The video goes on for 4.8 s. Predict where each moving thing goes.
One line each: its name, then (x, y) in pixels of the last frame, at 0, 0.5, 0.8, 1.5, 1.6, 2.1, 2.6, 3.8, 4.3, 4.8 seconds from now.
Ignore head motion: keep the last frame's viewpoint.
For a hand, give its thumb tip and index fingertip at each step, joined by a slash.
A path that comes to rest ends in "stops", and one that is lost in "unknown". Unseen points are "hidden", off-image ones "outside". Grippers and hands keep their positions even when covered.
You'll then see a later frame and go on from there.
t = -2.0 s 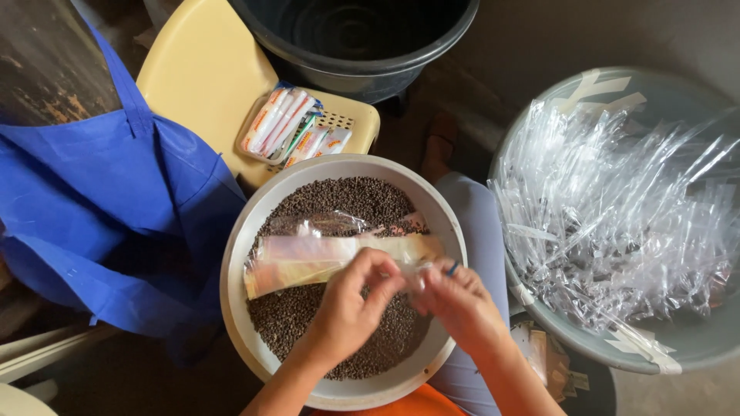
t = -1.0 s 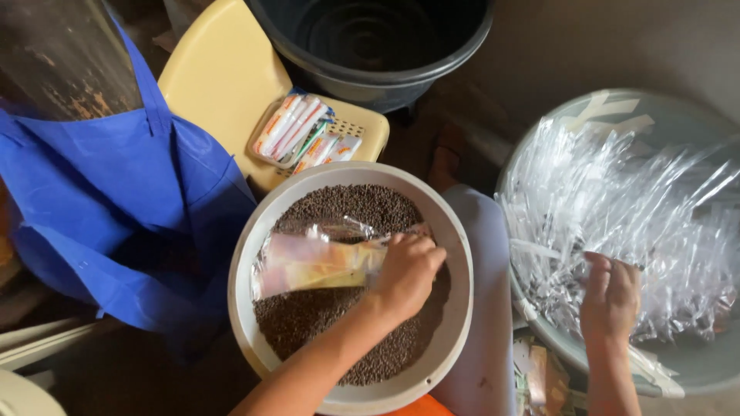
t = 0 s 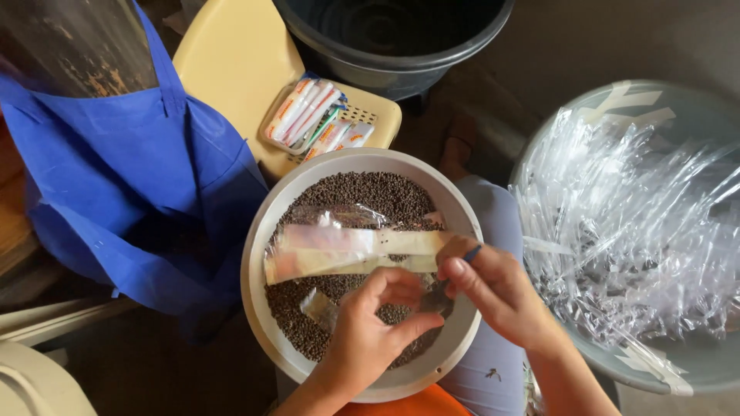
small blue spoon: (460, 265) (448, 268) (442, 269) (429, 272) (455, 258) hidden hidden (498, 250) hidden hidden
clear plastic sachet: (376, 298) (419, 274) (441, 245) (405, 259) (426, 267) (401, 240) hidden hidden hidden hidden
clear plastic sachet: hidden hidden hidden hidden hidden hidden (374, 249) (397, 292) (447, 268) (439, 260)
left hand: (438, 327)/(421, 288) (470, 301)/(453, 238) (404, 245)/(403, 246) (407, 255)/(407, 243) (423, 285)/(419, 273) (378, 192)/(387, 192) (437, 250)/(442, 245) (441, 300)/(424, 264) (437, 294)/(439, 309) (406, 276)/(431, 270)
right hand: (452, 264)/(445, 279) (424, 292)/(417, 263) (480, 260)/(479, 253) (404, 284)/(403, 276) (431, 264)/(429, 257) (421, 291)/(418, 295) (597, 255)/(613, 242) (498, 245)/(473, 247) (476, 249)/(472, 251) (446, 260)/(443, 229)

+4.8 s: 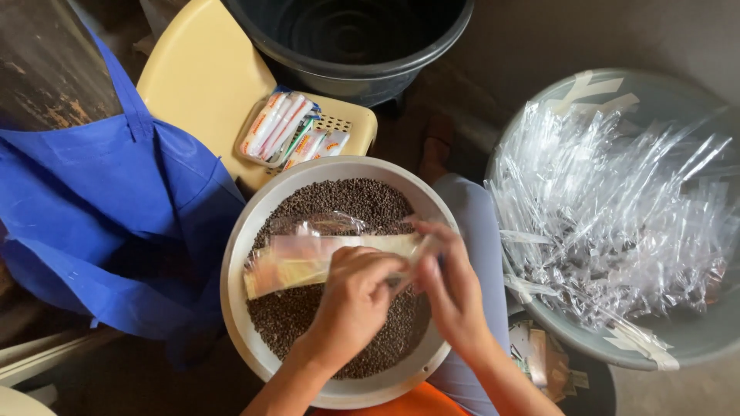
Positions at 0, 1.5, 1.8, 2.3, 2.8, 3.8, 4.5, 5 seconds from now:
small blue spoon: hidden hidden (499, 261) (488, 255) (470, 245) hidden (452, 270) (471, 291)
clear plastic sachet: hidden (359, 252) (356, 248) (317, 307) (365, 301) (390, 261) (402, 278) (408, 223)
left hand: (385, 280)/(408, 271) (425, 258)/(432, 244) (426, 240)/(426, 238) (376, 312)/(332, 288) (413, 308)/(394, 274) (369, 274)/(398, 253) (404, 278)/(399, 271) (373, 170)/(374, 165)
right hand: (423, 261)/(418, 230) (580, 247)/(601, 241) (510, 238)/(486, 254) (384, 279)/(378, 278) (470, 247)/(449, 244) (396, 299)/(394, 298) (429, 266)/(415, 284) (450, 284)/(447, 278)

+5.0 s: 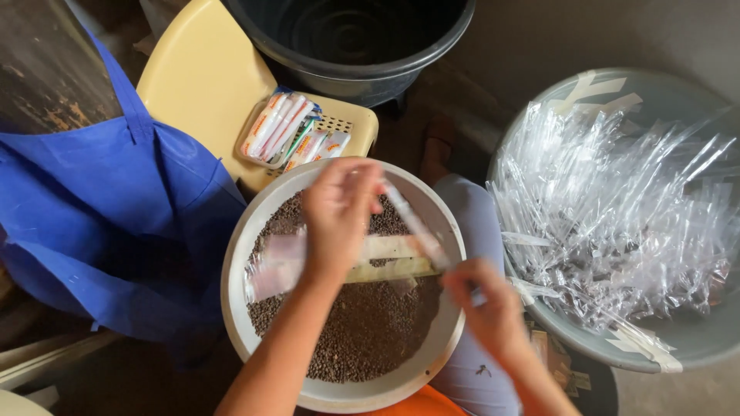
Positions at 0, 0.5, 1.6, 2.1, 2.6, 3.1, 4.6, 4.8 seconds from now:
small blue spoon: (475, 294) (515, 260) (464, 256) (516, 236) (437, 248) (454, 265) (448, 252) (409, 258)
clear plastic sachet: hidden (362, 251) (365, 291) (439, 262) (427, 237) (415, 275) hidden hidden
clear plastic sachet: hidden hidden hidden hidden hidden hidden (430, 258) (379, 246)
left hand: (378, 172)/(380, 167) (432, 244)/(435, 244) (417, 287)/(402, 247) (400, 289)/(404, 313) (397, 276)/(413, 275) (410, 283)/(404, 283) (419, 256)/(431, 255) (389, 240)/(395, 229)
right hand: (453, 287)/(451, 281) (540, 239)/(509, 253) (460, 260)/(443, 250) (489, 230)/(485, 238) (421, 254)/(413, 257) (437, 268)/(427, 273) (429, 263)/(418, 248) (394, 266)/(387, 265)

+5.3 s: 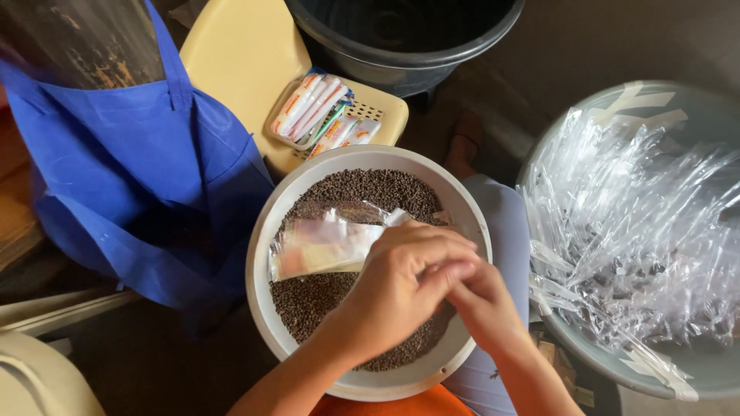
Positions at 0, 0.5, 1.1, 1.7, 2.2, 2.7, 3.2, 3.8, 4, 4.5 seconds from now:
small blue spoon: (425, 254) (418, 255) hidden hidden (452, 252) (477, 266) (560, 316) hidden hidden hidden
clear plastic sachet: (399, 222) (377, 302) (408, 272) (414, 254) (422, 254) (437, 266) (502, 258) hidden hidden hidden
clear plastic sachet: hidden hidden hidden (420, 288) (420, 288) (420, 288) (420, 288) (384, 284) (367, 303) (377, 303)
left hand: (465, 271)/(472, 263) (412, 319)/(386, 309) (462, 271)/(439, 251) (393, 227)/(400, 227) (423, 243)/(423, 236) (456, 296)/(445, 269) (415, 215)/(416, 221) (361, 291)/(366, 272) (339, 324)/(339, 295) (353, 308)/(354, 284)
right hand: (444, 278)/(435, 280) (418, 256)/(406, 269) (434, 278)/(428, 262) (440, 309)/(437, 308) (431, 253)/(429, 253) (453, 262)/(449, 241) (539, 307)/(536, 292) (493, 230)/(518, 201) (538, 235)/(561, 207) (560, 234)/(588, 206)

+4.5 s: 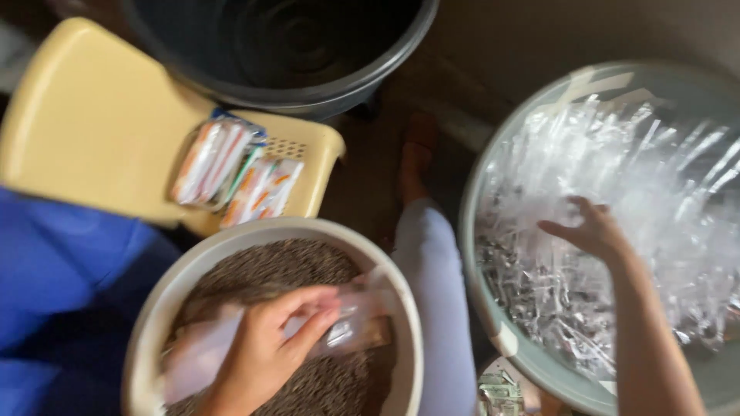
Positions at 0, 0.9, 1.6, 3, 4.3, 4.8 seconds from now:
small blue spoon: hidden (492, 284) hidden hidden (412, 281) (434, 276)
clear plastic sachet: (345, 318) (412, 307) (343, 303) (368, 285) (387, 274) (397, 285)
left hand: (332, 321)/(333, 297) (420, 313)/(429, 327) (359, 238)/(357, 208) (419, 289)/(408, 256) (383, 264)/(383, 257) (388, 261)/(391, 270)
right hand: (542, 228)/(569, 198) (524, 265)/(507, 269) (438, 331)/(432, 287) (470, 255)/(453, 237) (388, 290)/(381, 285) (400, 280)/(393, 278)

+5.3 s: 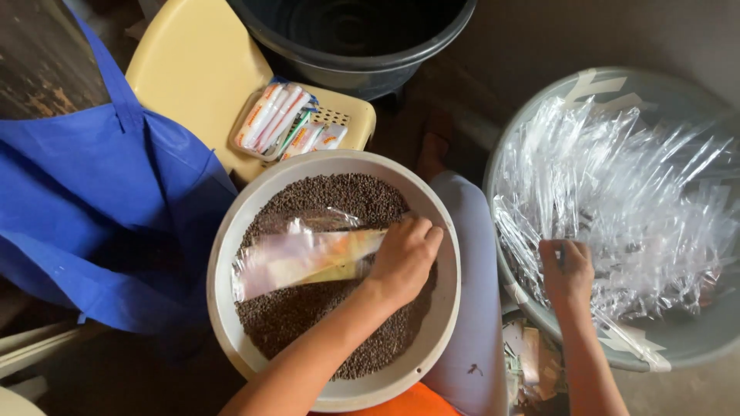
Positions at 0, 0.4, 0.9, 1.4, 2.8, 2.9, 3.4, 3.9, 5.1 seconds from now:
small blue spoon: (448, 267) (463, 264) (419, 279) hidden (492, 241) (477, 244) (418, 252) (441, 271) hidden
clear plastic sachet: (358, 246) (392, 243) (387, 272) hidden (406, 253) (373, 249) (388, 252) (386, 282) hidden
left hand: (434, 241)/(437, 238) (412, 243)/(407, 239) (408, 301)/(401, 253) (398, 300)/(406, 292) (373, 282)/(375, 297) (348, 238)/(348, 236) (390, 281)/(392, 278) (378, 291)/(393, 271) (409, 293)/(422, 280)
right hand: (546, 243)/(548, 246) (487, 238)/(464, 240) (435, 259)/(427, 243) (379, 292)/(374, 272) (466, 239)/(463, 242) (422, 287)/(418, 279) (393, 251)/(408, 251) (411, 273)/(403, 275) (402, 302)/(393, 306)

